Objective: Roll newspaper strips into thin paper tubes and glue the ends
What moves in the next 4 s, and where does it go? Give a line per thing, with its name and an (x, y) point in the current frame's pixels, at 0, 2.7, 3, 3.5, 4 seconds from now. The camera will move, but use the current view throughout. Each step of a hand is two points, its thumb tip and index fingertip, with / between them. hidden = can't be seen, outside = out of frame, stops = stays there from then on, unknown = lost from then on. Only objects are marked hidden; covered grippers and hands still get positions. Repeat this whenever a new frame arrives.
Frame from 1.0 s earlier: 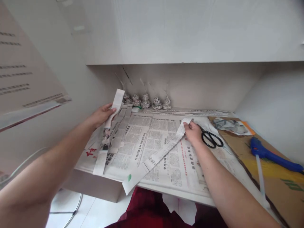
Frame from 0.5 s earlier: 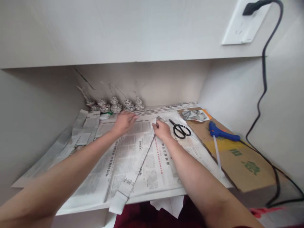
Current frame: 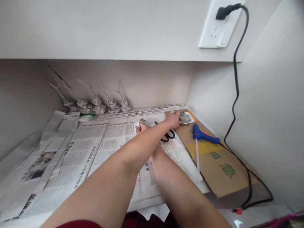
long newspaper strip with printed text: (134, 184) (114, 171) (114, 171) (108, 180) (113, 175)
left hand: (181, 121)/(180, 112) (150, 105)/(152, 110) (131, 125)/(131, 124) (123, 156)/(127, 147) (128, 135)/(129, 128)
right hand: (136, 127)/(138, 131) (135, 127)/(136, 128) (132, 123)/(131, 124) (133, 122)/(130, 123) (125, 128)/(122, 128)

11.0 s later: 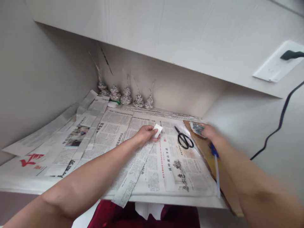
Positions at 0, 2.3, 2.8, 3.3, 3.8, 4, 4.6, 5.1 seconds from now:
long newspaper strip with printed text: (136, 167) (141, 163) (144, 164) (142, 165) (141, 165) (141, 165) stops
right hand: (201, 131)/(198, 125) (160, 129)/(158, 131) (159, 129)/(157, 131) (161, 129)/(157, 127) (159, 132)/(155, 133) (159, 132)/(156, 134) stops

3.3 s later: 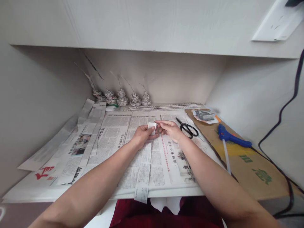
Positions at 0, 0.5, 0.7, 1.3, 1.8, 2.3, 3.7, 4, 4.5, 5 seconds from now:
left hand: (157, 127)/(158, 128) (157, 129)/(159, 130) (158, 129)/(159, 131) (159, 130)/(160, 132) (161, 131)/(162, 133) (164, 133)/(162, 133) (163, 133)/(163, 137) stops
right hand: (159, 123)/(155, 122) (157, 127)/(155, 128) (157, 127)/(155, 129) (157, 126)/(156, 128) (156, 127)/(157, 129) (155, 127)/(160, 130) (155, 126)/(158, 130) (155, 127)/(156, 129) stops

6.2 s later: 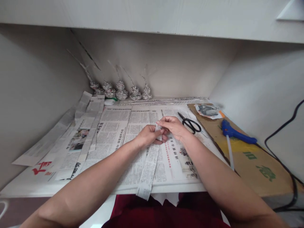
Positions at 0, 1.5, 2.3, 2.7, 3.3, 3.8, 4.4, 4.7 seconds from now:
right hand: (158, 122)/(160, 125) (157, 123)/(163, 125) (159, 122)/(162, 124) (166, 112)/(165, 117) (162, 121)/(159, 120) (163, 119)/(161, 119) (161, 120)/(161, 123) (162, 118)/(161, 120)

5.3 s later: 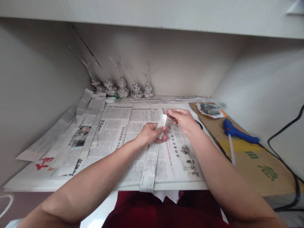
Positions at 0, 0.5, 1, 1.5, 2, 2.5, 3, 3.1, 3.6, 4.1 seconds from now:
left hand: (168, 127)/(168, 131) (168, 126)/(166, 130) (167, 125)/(166, 130) (167, 125)/(165, 130) (166, 126)/(165, 130) (165, 124)/(166, 127) stops
right hand: (167, 111)/(165, 114) (164, 116)/(164, 118) (163, 118)/(162, 121) (163, 118)/(164, 121) (190, 108)/(193, 108) (210, 108)/(208, 107) (160, 116)/(160, 117) (159, 117)/(161, 119) (162, 116)/(164, 121) (162, 117)/(165, 123)

